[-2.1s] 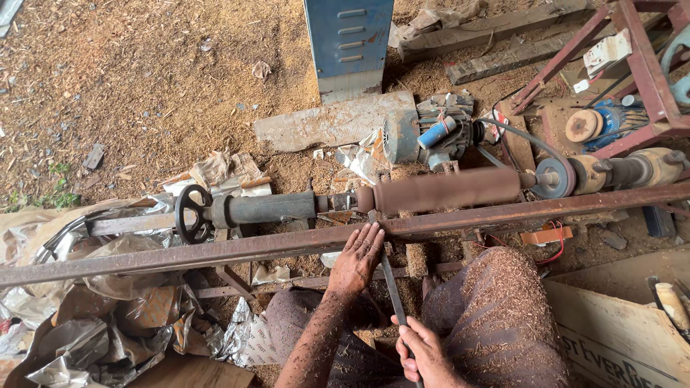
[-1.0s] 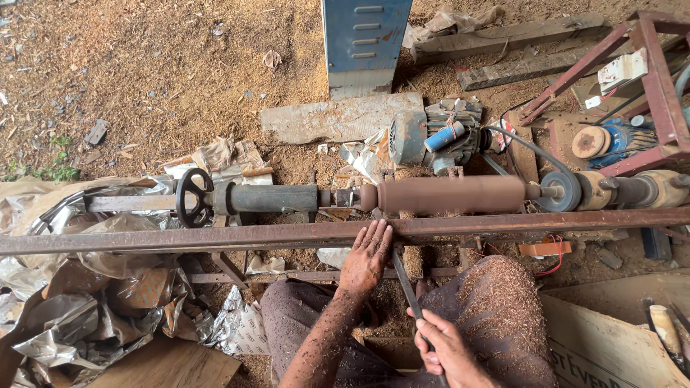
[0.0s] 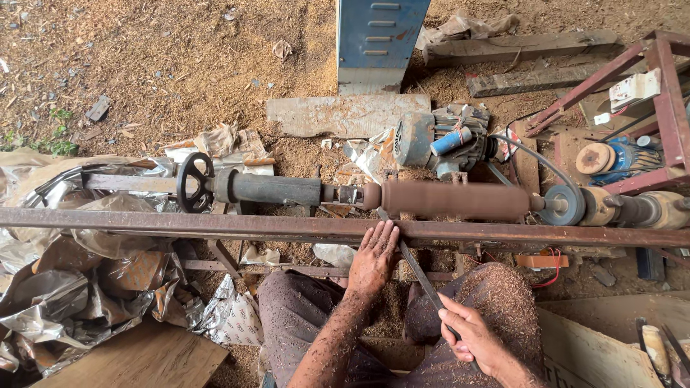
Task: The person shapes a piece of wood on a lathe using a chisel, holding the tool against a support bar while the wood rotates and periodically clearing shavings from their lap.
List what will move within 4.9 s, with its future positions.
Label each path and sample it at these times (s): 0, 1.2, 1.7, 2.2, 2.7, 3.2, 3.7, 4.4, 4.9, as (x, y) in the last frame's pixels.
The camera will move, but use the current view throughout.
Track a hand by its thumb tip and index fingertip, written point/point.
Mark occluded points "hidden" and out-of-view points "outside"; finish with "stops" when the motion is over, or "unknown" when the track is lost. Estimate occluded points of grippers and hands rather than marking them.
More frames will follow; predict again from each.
long flat metal chisel: (429, 290) (431, 283) (428, 289) (416, 292) (407, 296) (407, 298) (409, 295) (420, 288) (432, 287)
right hand: (444, 314)/(442, 293) (449, 306)/(446, 287) (442, 312)/(441, 293) (426, 319)/(413, 304) (415, 317)/(398, 308) (413, 316)/(396, 307) (414, 320)/(417, 300) (429, 317)/(431, 294) (439, 317)/(440, 291)

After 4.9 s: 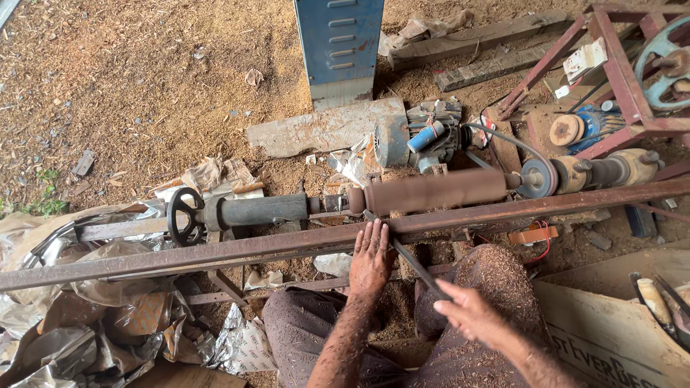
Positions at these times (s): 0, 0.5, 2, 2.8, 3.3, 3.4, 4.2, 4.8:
long flat metal chisel: (427, 279) (397, 297) (395, 299) (378, 300) (377, 297) (376, 297) (383, 301) (371, 298)
left hand: (380, 254)/(382, 223) (363, 257)/(376, 227) (368, 254)/(374, 225) (363, 255)/(372, 228) stops
right hand: (438, 307)/(436, 282) (404, 318)/(391, 309) (401, 316)/(389, 307) (380, 316)/(371, 312) (380, 316)/(370, 312) (380, 316)/(370, 312) (392, 322)/(385, 306) (373, 323)/(376, 299)

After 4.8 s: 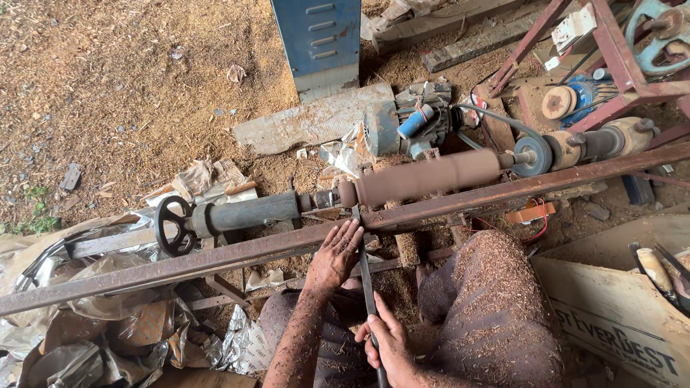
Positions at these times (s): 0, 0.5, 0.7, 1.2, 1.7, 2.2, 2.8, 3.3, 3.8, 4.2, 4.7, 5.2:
long flat metal chisel: (369, 294) (371, 292) (374, 291) (387, 287) (400, 282) (411, 273) (422, 264) (419, 264) (418, 265) (416, 264) (415, 268) (395, 282)
left hand: (355, 252)/(360, 226) (356, 249)/(360, 224) (356, 249)/(360, 224) (360, 251)/(363, 223) (365, 248)/(366, 221) (375, 245)/(368, 218) (378, 244)/(370, 216) (378, 244)/(369, 216) (377, 244)/(369, 216) (376, 245)/(368, 216) (373, 244)/(367, 217) (356, 250)/(363, 220)
right hand: (372, 319)/(374, 293) (373, 318)/(377, 292) (380, 316)/(382, 290) (395, 311)/(395, 284) (412, 303)/(408, 276) (427, 292)/(417, 268) (439, 279)/(427, 259) (437, 279)/(427, 259) (437, 281)/(428, 260) (436, 281)/(427, 260) (432, 286)/(423, 264) (405, 305)/(403, 280)

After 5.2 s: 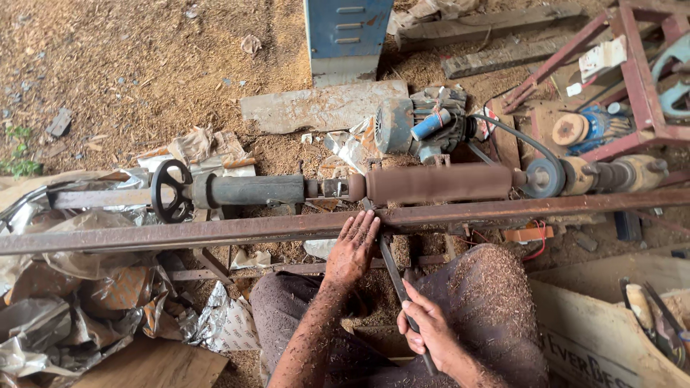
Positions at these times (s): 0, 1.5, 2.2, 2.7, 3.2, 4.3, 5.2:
long flat metal chisel: (398, 282) (405, 286) (421, 271) (418, 273) (413, 276) (384, 280) (353, 286)
left hand: (363, 245)/(376, 216) (380, 255)/(377, 224) (389, 246)/(380, 217) (386, 245)/(379, 216) (380, 244)/(377, 216) (363, 246)/(365, 217) (348, 241)/(356, 217)
right hand: (406, 307)/(405, 281) (417, 312)/(406, 299) (440, 296)/(432, 275) (435, 300)/(430, 278) (430, 305)/(426, 282) (397, 321)/(399, 295) (350, 319)/(360, 297)

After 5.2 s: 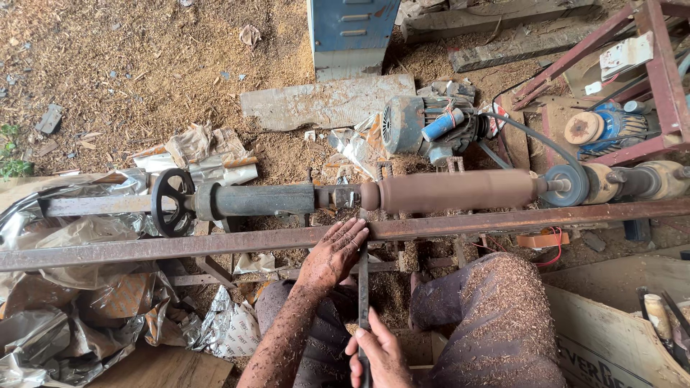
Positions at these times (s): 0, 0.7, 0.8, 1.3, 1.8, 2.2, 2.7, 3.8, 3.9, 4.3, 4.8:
long flat metal chisel: (363, 299) (334, 296) (332, 295) (315, 296) (309, 299) (302, 283) (287, 271) (286, 260) stops
left hand: (357, 251)/(365, 226) (343, 249)/(357, 221) (342, 250)/(356, 221) (339, 245)/(354, 220) (310, 262)/(306, 234) (294, 321)/(282, 287) (277, 292)/(274, 267) (272, 285)/(270, 258) stops
right hand: (361, 333)/(369, 307) (323, 319)/(326, 302) (318, 317)/(321, 303) (305, 307)/(309, 294) (295, 315)/(296, 305) (303, 287)/(302, 296) (320, 241)/(316, 253) (315, 235)/(310, 251) stops

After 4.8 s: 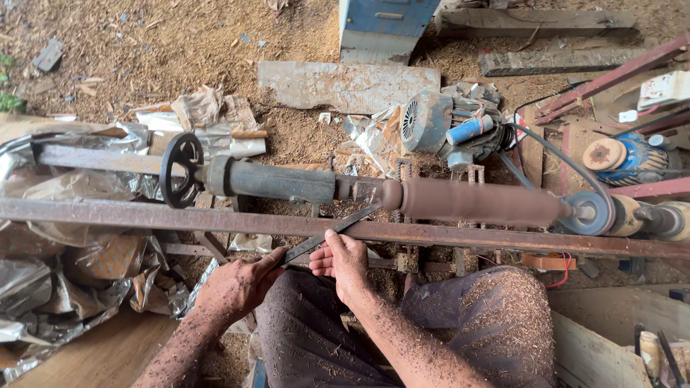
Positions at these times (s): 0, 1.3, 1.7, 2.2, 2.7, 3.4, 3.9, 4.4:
long flat metal chisel: (301, 249) (294, 245) (292, 243) (295, 241) (322, 278) (340, 309) (334, 304) (341, 306)
left hand: (282, 272)/(281, 245) (275, 265)/(276, 241) (274, 264)/(276, 240) (274, 264)/(278, 236) (297, 312)/(299, 290) (359, 249)/(378, 224) stops
right hand: (331, 230)/(322, 246) (327, 228)/(319, 245) (327, 227)/(319, 244) (326, 228)/(317, 244) (324, 278)/(319, 284) (350, 285)/(341, 284) (347, 278)/(336, 278) (352, 282)/(342, 282)

